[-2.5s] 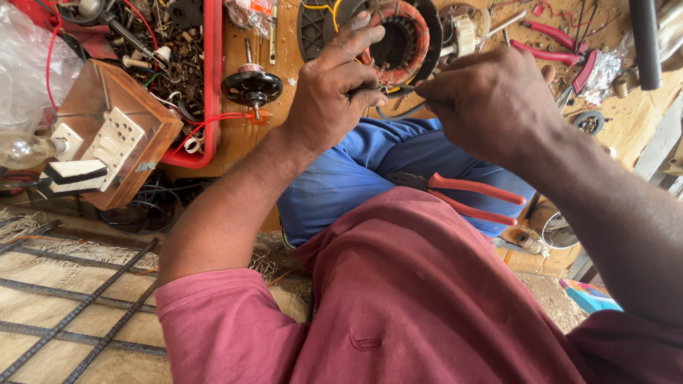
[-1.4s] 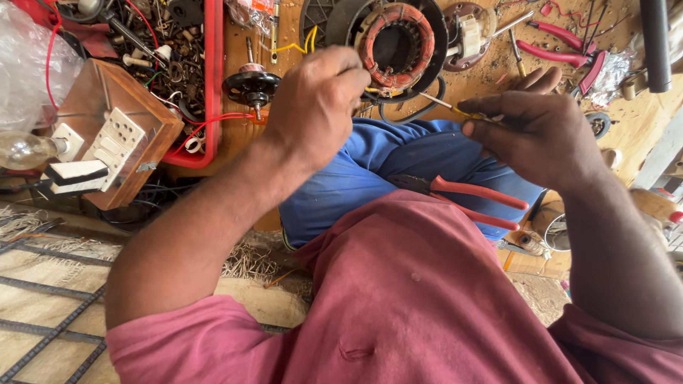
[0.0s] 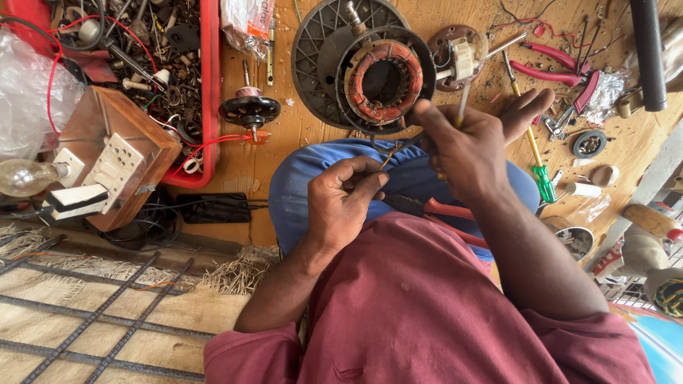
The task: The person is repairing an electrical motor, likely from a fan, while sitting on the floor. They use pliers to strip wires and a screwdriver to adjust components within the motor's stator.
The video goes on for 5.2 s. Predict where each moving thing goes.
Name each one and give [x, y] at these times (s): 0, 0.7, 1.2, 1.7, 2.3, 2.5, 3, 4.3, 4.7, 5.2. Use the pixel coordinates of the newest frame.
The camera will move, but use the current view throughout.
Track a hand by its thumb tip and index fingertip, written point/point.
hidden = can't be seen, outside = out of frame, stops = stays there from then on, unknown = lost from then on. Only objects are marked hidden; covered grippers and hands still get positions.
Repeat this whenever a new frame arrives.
small yellow-handled screwdriver: [458, 124] [441, 144] [442, 136] [440, 132] [435, 136] [431, 140] [440, 132] [434, 136] [443, 141] [443, 150]
thin yellow wire: [386, 160] [387, 160] [350, 158] [312, 157] [301, 157] [295, 160] [294, 163] [310, 160] [313, 155] [311, 154]
left hand: [384, 175]/[382, 168] [382, 169]/[382, 167] [394, 158]/[400, 156] [390, 153]/[389, 143] [388, 155]/[388, 145] [386, 154]/[386, 144] [386, 153]/[385, 144] [388, 151]/[387, 153] stops
right hand: [422, 107]/[417, 125] [402, 141]/[405, 143] [404, 136]/[406, 143] [406, 130]/[404, 139] [404, 141]/[403, 145] [405, 149]/[404, 152] [407, 151]/[405, 145] [408, 139]/[403, 145] [418, 135]/[412, 150] [409, 155]/[410, 143]

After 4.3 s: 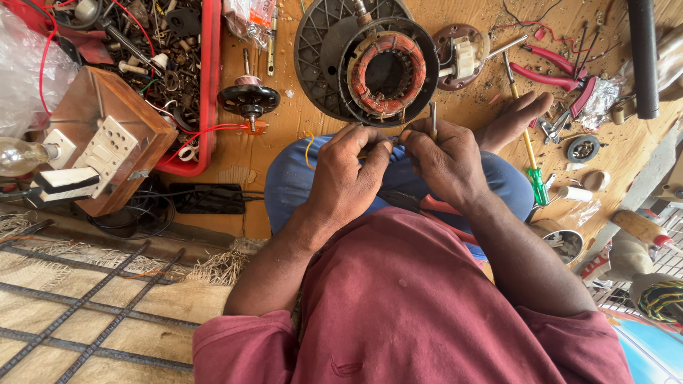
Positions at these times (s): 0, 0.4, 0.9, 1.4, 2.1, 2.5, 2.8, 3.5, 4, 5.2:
small yellow-handled screwdriver: [433, 132] [443, 137] [442, 146] [431, 142] [435, 141] [453, 141] [439, 150] [456, 146] [435, 149] [433, 155]
thin yellow wire: [308, 150] [312, 146] [310, 144] [313, 142] [317, 142] [316, 144] [316, 143] [319, 144] [332, 137] hidden
left hand: [387, 144]/[387, 146] [391, 146]/[390, 143] [388, 146]/[387, 143] [388, 146]/[387, 143] [390, 149]/[391, 145] [390, 149]/[391, 147] [388, 149]/[388, 149] [387, 148]/[388, 149] [389, 146]/[389, 151] [385, 150]/[381, 175]
right hand: [408, 134]/[402, 140] [418, 130]/[410, 145] [408, 150]/[410, 138] [408, 142]/[410, 140] [412, 141]/[411, 148] [426, 131]/[417, 150] [407, 142]/[410, 141] [428, 138]/[416, 138] [408, 136]/[410, 145] [411, 141]/[409, 165]

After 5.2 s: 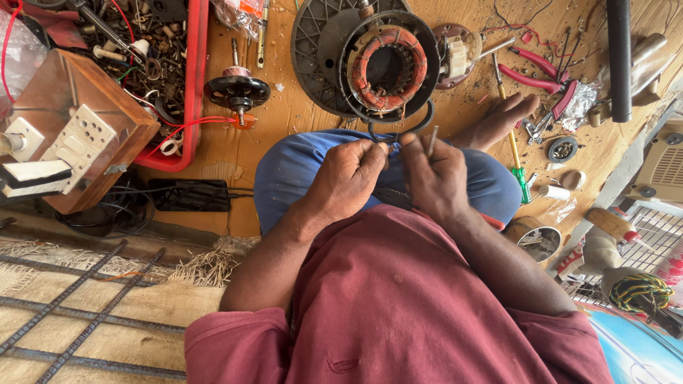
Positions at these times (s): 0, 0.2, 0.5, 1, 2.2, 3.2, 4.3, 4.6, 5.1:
thin yellow wire: hidden hidden hidden hidden [290, 173] [303, 149] [292, 148] [307, 160] hidden
left hand: [383, 146]/[377, 172] [382, 145]/[379, 171] [383, 143]/[381, 172] [381, 143]/[376, 175] [394, 149]/[392, 145] [387, 152]/[386, 151] [388, 157]/[385, 151] [390, 163]/[386, 141] [389, 159]/[390, 149]
right hand: [407, 138]/[405, 162] [411, 142]/[404, 144] [401, 146]/[398, 151] [411, 148]/[404, 147] [407, 142]/[406, 147] [407, 145]/[399, 145] [403, 156]/[401, 150] [404, 155]/[400, 150] [404, 150]/[402, 155]

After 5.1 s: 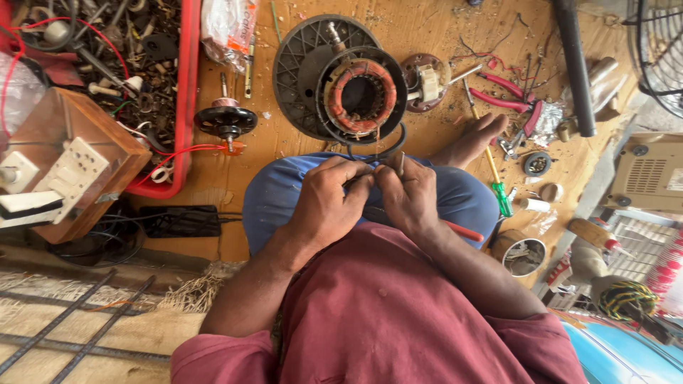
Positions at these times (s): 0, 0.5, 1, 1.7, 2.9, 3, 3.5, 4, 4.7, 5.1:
small yellow-handled screwdriver: [401, 173] [409, 175] [403, 179] [419, 175] [407, 174] [408, 175] [400, 170] [414, 174] [412, 184] [426, 182]
left hand: [368, 178]/[369, 169] [367, 181]/[368, 172] [366, 183]/[367, 174] [335, 159]/[321, 150] [367, 186]/[372, 183] [366, 187]/[372, 182] [357, 177]/[365, 184] [280, 158]/[293, 179] [377, 159]/[379, 163] [363, 191]/[365, 196]
right hand: [383, 169]/[382, 174] [384, 173]/[379, 169] [381, 168]/[383, 176] [395, 176]/[389, 175] [383, 177]/[373, 171] [380, 178]/[371, 172] [376, 167]/[373, 168] [392, 166]/[386, 169] [388, 177]/[381, 178] [402, 178]/[396, 175]

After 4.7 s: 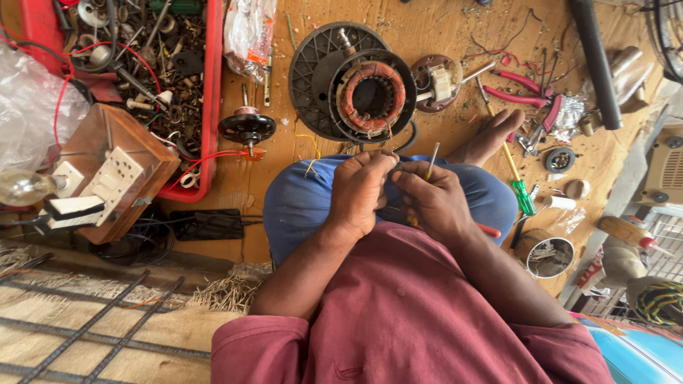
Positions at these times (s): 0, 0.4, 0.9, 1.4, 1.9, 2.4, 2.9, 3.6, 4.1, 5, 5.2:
small yellow-handled screwdriver: [426, 180] [440, 179] [467, 171] [468, 169] [469, 172] [469, 172] [467, 172] [468, 172] [467, 170] [473, 160] [474, 161]
thin yellow wire: [314, 146] [314, 146] [314, 146] [314, 146] hidden hidden hidden hidden hidden [316, 162] [316, 161]
left hand: [390, 157]/[391, 161] [378, 189]/[379, 194] [385, 161]/[387, 159] [344, 177]/[344, 169] [341, 129]/[338, 124] [334, 132]/[336, 136] [339, 136]/[332, 122] [320, 125]/[318, 132] [329, 110]/[334, 95] [328, 112]/[318, 114] [326, 110]/[318, 119]
right hand: [402, 175]/[395, 176] [415, 176]/[409, 173] [442, 165]/[444, 161] [445, 164]/[446, 160] [448, 165]/[449, 160] [447, 165]/[449, 161] [446, 165]/[447, 162] [447, 165]/[448, 161] [446, 166]/[447, 154] [468, 159]/[467, 139] [467, 158]/[467, 140]

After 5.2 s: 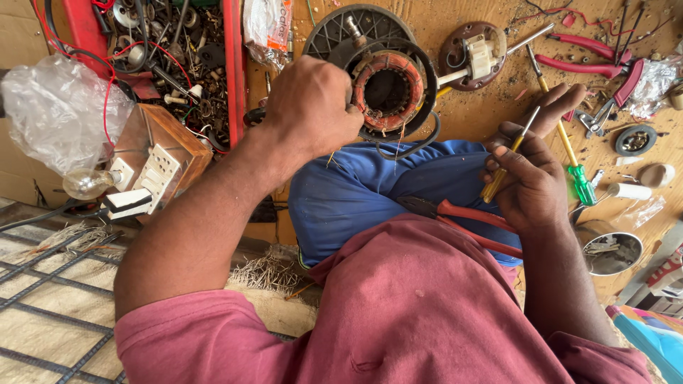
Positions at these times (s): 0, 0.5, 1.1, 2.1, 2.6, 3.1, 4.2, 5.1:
small yellow-handled screwdriver: [511, 153] [508, 152] [509, 153] [509, 152] [509, 151] [462, 143] [438, 156] [580, 247]
motor stator with copper windings in black housing: [387, 90] [387, 90] [387, 90] [387, 90] [387, 90] [387, 90] [387, 93] [669, 132]
thin yellow wire: [331, 158] hidden hidden [326, 126] [331, 158] [329, 158] [329, 158] hidden
left hand: [341, 102]/[332, 114] [338, 115]/[334, 118] [332, 111]/[330, 113] [340, 108]/[342, 103] [321, 102]/[320, 105] [290, 126]/[289, 118] [310, 110]/[313, 101] [322, 106]/[329, 99]
right hand: [502, 149]/[505, 127] [502, 149]/[504, 127] [502, 149]/[503, 128] [502, 150]/[503, 128] [501, 151]/[505, 128] [441, 125]/[437, 103] [410, 114]/[405, 79] [644, 160]/[639, 145]

